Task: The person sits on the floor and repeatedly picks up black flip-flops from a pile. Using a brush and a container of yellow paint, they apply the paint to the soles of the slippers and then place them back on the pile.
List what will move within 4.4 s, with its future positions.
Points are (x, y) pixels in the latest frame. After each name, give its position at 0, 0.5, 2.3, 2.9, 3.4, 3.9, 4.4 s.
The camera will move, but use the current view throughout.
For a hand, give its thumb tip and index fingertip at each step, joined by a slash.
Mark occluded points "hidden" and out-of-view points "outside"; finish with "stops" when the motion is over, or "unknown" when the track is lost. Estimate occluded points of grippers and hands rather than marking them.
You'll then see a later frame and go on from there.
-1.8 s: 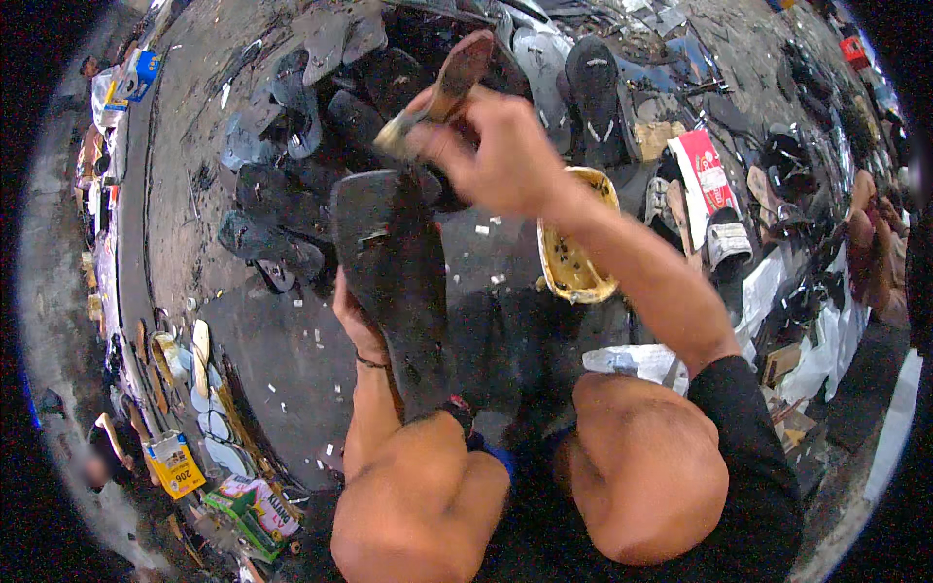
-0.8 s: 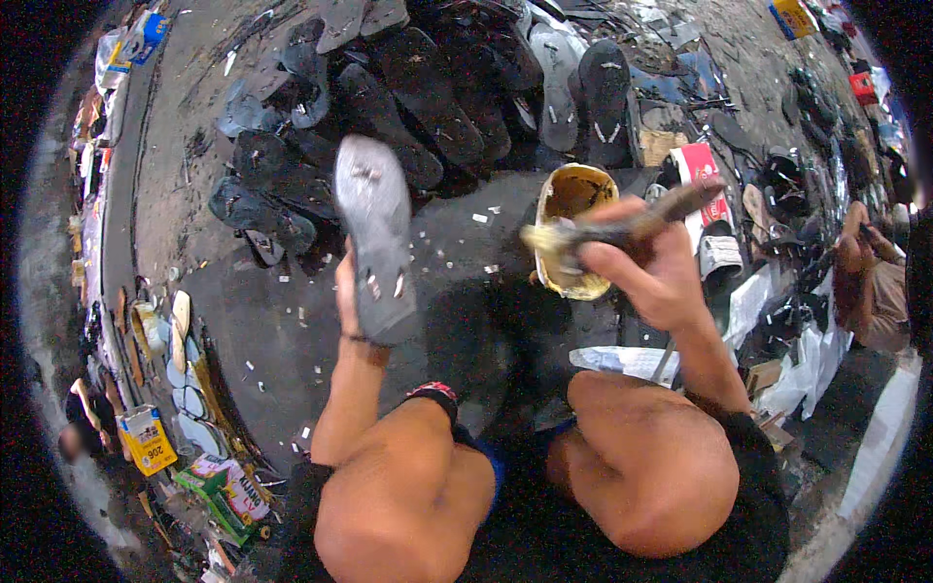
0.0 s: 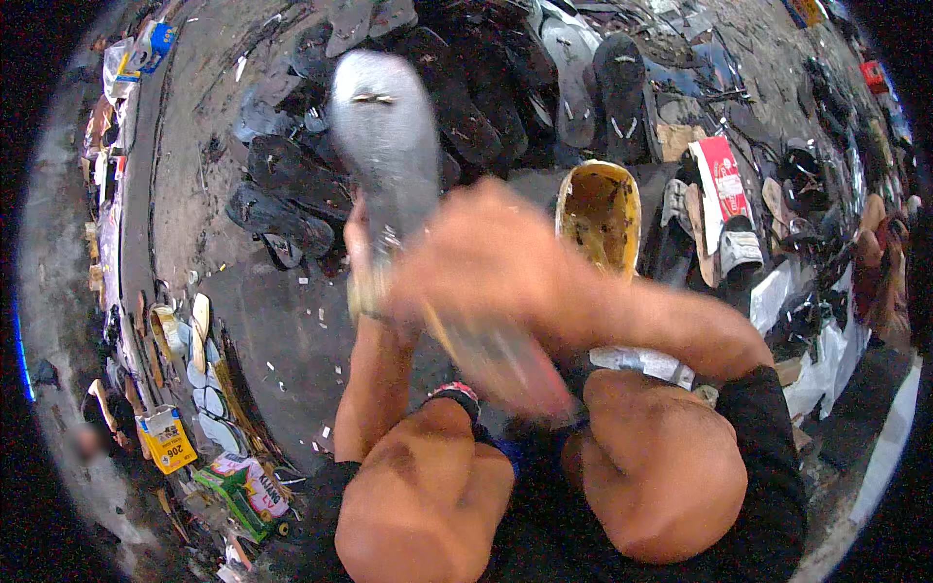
wooden-handled brush: (459, 335) (510, 36) hidden hidden hidden (624, 225) (676, 244)
dark flip-flop: (388, 168) (390, 201) (385, 124) stops
brown flip-flop with dark sole: hidden hidden (388, 304) (417, 282) (407, 261) (422, 295) (427, 286)
left hand: (343, 216)/(371, 194) (383, 220)/(420, 193) (335, 273)/(345, 248) (299, 201)/(317, 180) (402, 309)/(377, 288) (458, 308)/(432, 271) (414, 261)/(417, 235)
right hand: (443, 304)/(398, 289) (474, 68)/(472, 50) (408, 284)/(400, 231) (438, 306)/(377, 284) (595, 257)/(603, 232) (624, 230)/(632, 219) (694, 231)/(670, 230)

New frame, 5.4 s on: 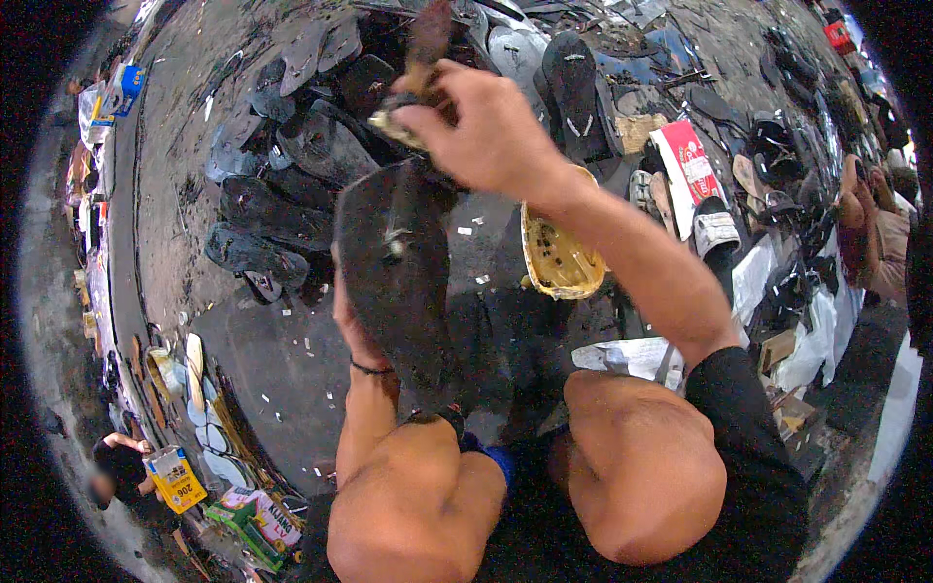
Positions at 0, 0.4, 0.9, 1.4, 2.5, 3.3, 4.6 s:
wooden-handled brush: (415, 73) (410, 263) (407, 297) (607, 189) (452, 197) (432, 431) (671, 219)
brown flip-flop with dark sole: (397, 277) (342, 262) (359, 259) (361, 335) (340, 206) (333, 220) hidden
left hand: (340, 258)/(375, 219) (291, 263)/(336, 210) (305, 260)/(341, 225) (318, 346)/(341, 322) (365, 230)/(354, 217) (299, 233)/(338, 210) (286, 372)/(264, 378)
right hand: (412, 126)/(413, 98) (415, 276)/(386, 262) (408, 320)/(383, 308) (594, 196)/(596, 183) (403, 238)/(377, 209) (415, 399)/(374, 397) (638, 214)/(638, 214)

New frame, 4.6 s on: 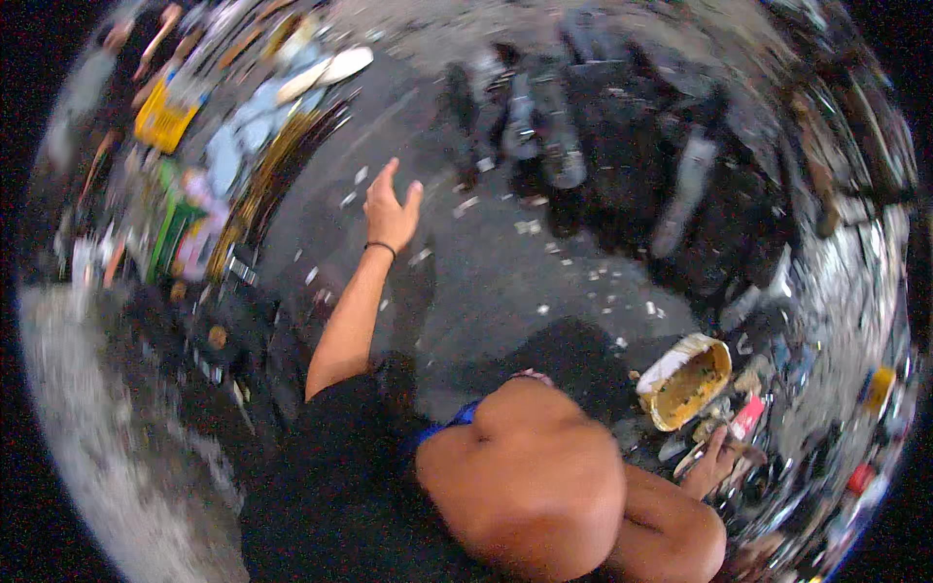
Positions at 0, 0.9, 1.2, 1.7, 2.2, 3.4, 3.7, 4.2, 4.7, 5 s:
wooden-handled brush: (729, 449) hidden hidden hidden (714, 380) (759, 320) (795, 288) (718, 368) (685, 435) (745, 300)
black flip-flop with white straps: hidden (152, 426) (152, 426) (209, 287) (745, 575) (774, 347) (743, 348) (738, 358) (784, 362) (770, 331)
brown flip-flop with dark sole: hidden (439, 254) (369, 303) stops
brown flip-flop with dark sole: hidden (187, 470) (265, 375) (375, 213) stops
left hand: (419, 187)/(392, 161) (399, 266)/(372, 236) (307, 382)/(274, 369) (260, 253)/(269, 257) (511, 314)/(508, 293) (660, 222)/(681, 237) (667, 228)/(692, 240) (542, 211)/(560, 220) (590, 244)/(619, 266) (663, 254)/(680, 273)
right hand: (724, 429)/(719, 426) outside outside (716, 431)/(727, 427) (705, 374)/(713, 381) (743, 324)/(757, 310) (784, 282)/(788, 272) (697, 365)/(706, 355) (668, 446)/(670, 437) (719, 309)/(734, 290)

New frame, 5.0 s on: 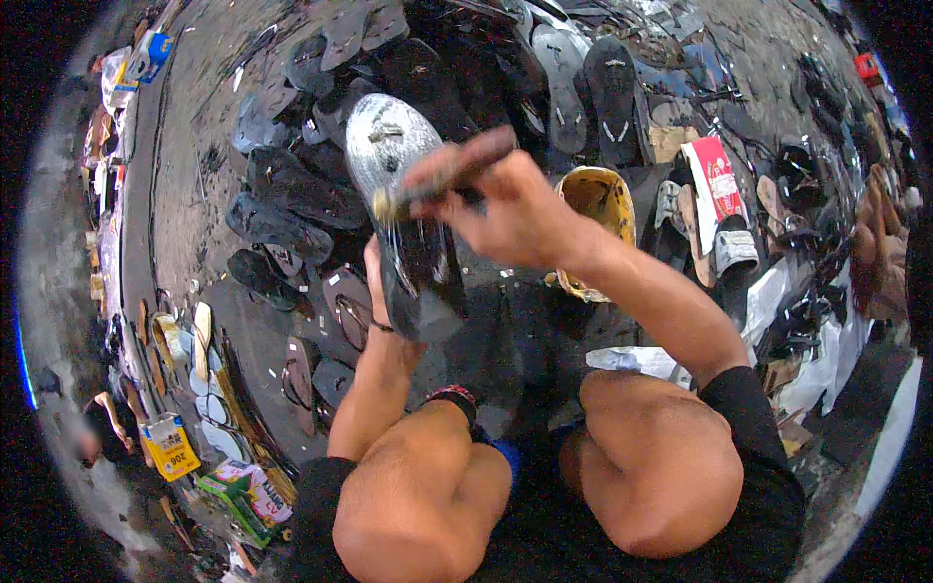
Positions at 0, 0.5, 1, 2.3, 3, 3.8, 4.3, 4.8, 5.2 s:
wooden-handled brush: (442, 175) (463, 393) (431, 264) (571, 251) (636, 213) (426, 225) (419, 270) (441, 245) (612, 206)
black flip-flop with white straps: (405, 216) (379, 193) (431, 173) (215, 150) hidden hidden hidden hidden hidden
brown flip-flop with dark sole: (347, 306) (347, 306) (347, 306) (347, 306) (348, 308) (427, 257) (420, 260) (376, 242) (393, 304)
left hand: (380, 230)/(418, 212) (342, 219)/(383, 197) (393, 216)/(434, 204) (235, 162)/(235, 140) (367, 332)/(354, 324) (378, 217)/(421, 198) (359, 239)/(392, 212) (326, 232)/(368, 192) (362, 329)/(385, 314)
right hand: (425, 221)/(412, 193) (462, 385)/(413, 372) (435, 257)/(398, 240) (546, 276)/(544, 260) (617, 218)/(629, 212) (438, 245)/(410, 221) (413, 300)/(406, 281) (444, 262)/(425, 241) (602, 213)/(613, 199)

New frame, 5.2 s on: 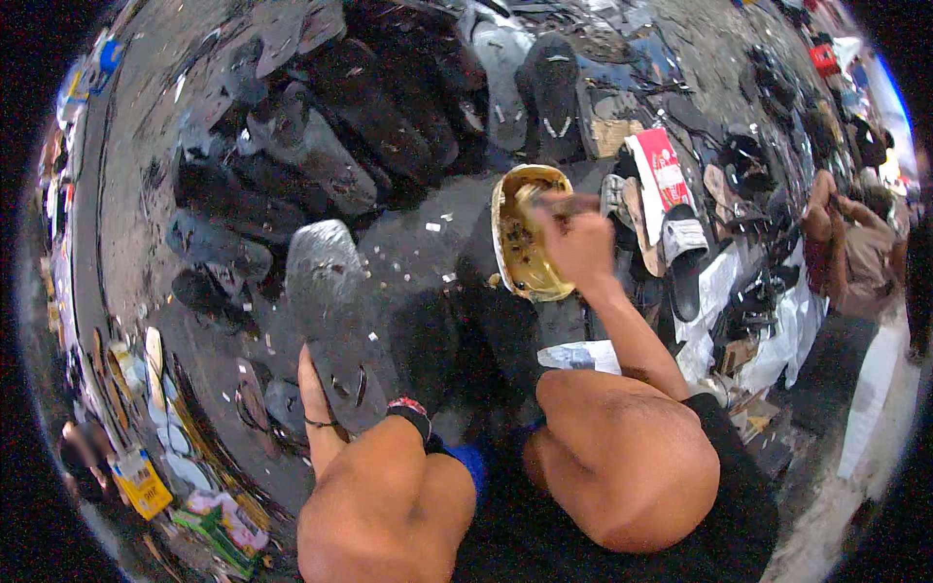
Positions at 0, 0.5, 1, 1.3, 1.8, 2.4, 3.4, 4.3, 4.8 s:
wooden-handled brush: (551, 204) (424, 236) (394, 263) (355, 307) (406, 320) (557, 215) (569, 209) (359, 168) (554, 190)
brown flip-flop with dark sole: (335, 321) (323, 242) (281, 222) (332, 196) (237, 189) hidden hidden hidden hidden
gray-soled flip-flop: (287, 405) (287, 405) (287, 405) (287, 405) (287, 405) (287, 405) (369, 310) (358, 310) (328, 331)
left hand: (306, 349)/(328, 331) (295, 255)/(330, 239) (270, 254)/(267, 228) (305, 228)/(335, 209) (224, 210)/(243, 180) (314, 374)/(262, 394) (391, 298)/(360, 273) (295, 266)/(317, 229) (284, 310)/(312, 290)
right hand: (540, 212)/(551, 197) (394, 294)/(381, 255) (363, 308)/(324, 276) (350, 285)/(313, 274) (415, 343)/(378, 324) (544, 224)/(552, 205) (543, 229)/(522, 206) (348, 224)/(336, 194) (517, 198)/(525, 178)

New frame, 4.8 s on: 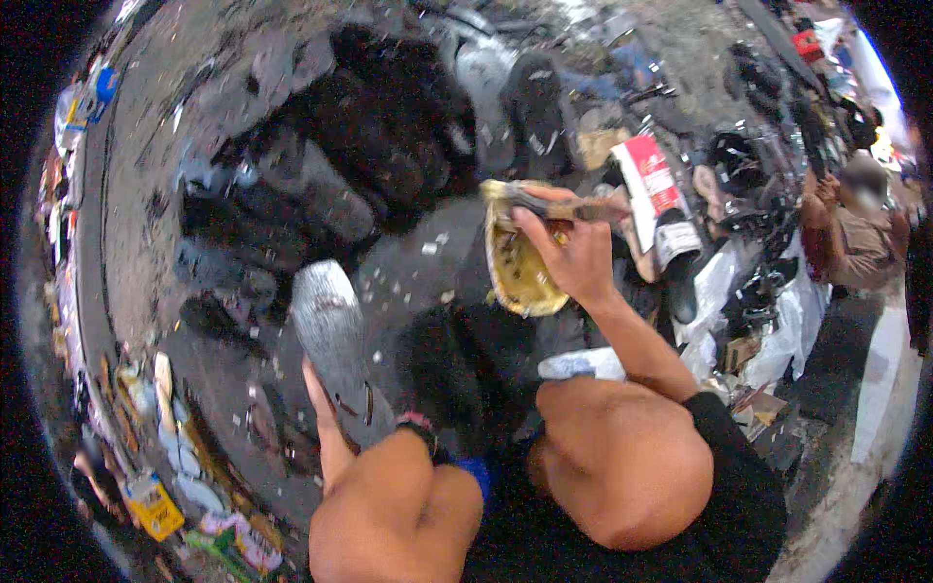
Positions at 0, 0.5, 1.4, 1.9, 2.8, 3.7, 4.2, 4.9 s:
wooden-handled brush: (554, 206) (586, 288) (417, 420) (407, 380) (574, 224) (595, 251) (493, 201) (404, 289)
gray-soled flip-flop: (340, 350) (324, 338) (282, 229) (323, 213) hidden hidden hidden hidden
brown flip-flop with dark sole: (265, 426) (265, 426) (265, 426) (265, 426) (265, 426) (377, 331) (423, 279) (350, 283)
left hand: (295, 329)/(322, 309) (296, 326)/(319, 305) (267, 256)/(295, 225) (318, 222)/(345, 191) (343, 119)/(369, 108) (428, 341)/(404, 308) (426, 256)/(424, 233) (294, 275)/(325, 237)
right hand: (518, 215)/(525, 195) (569, 323)/(574, 312) (398, 392)/(352, 392) (391, 355)/(343, 345) (554, 234)/(552, 224) (569, 279)/(560, 267) (459, 230)/(457, 197) (396, 301)/(380, 284)

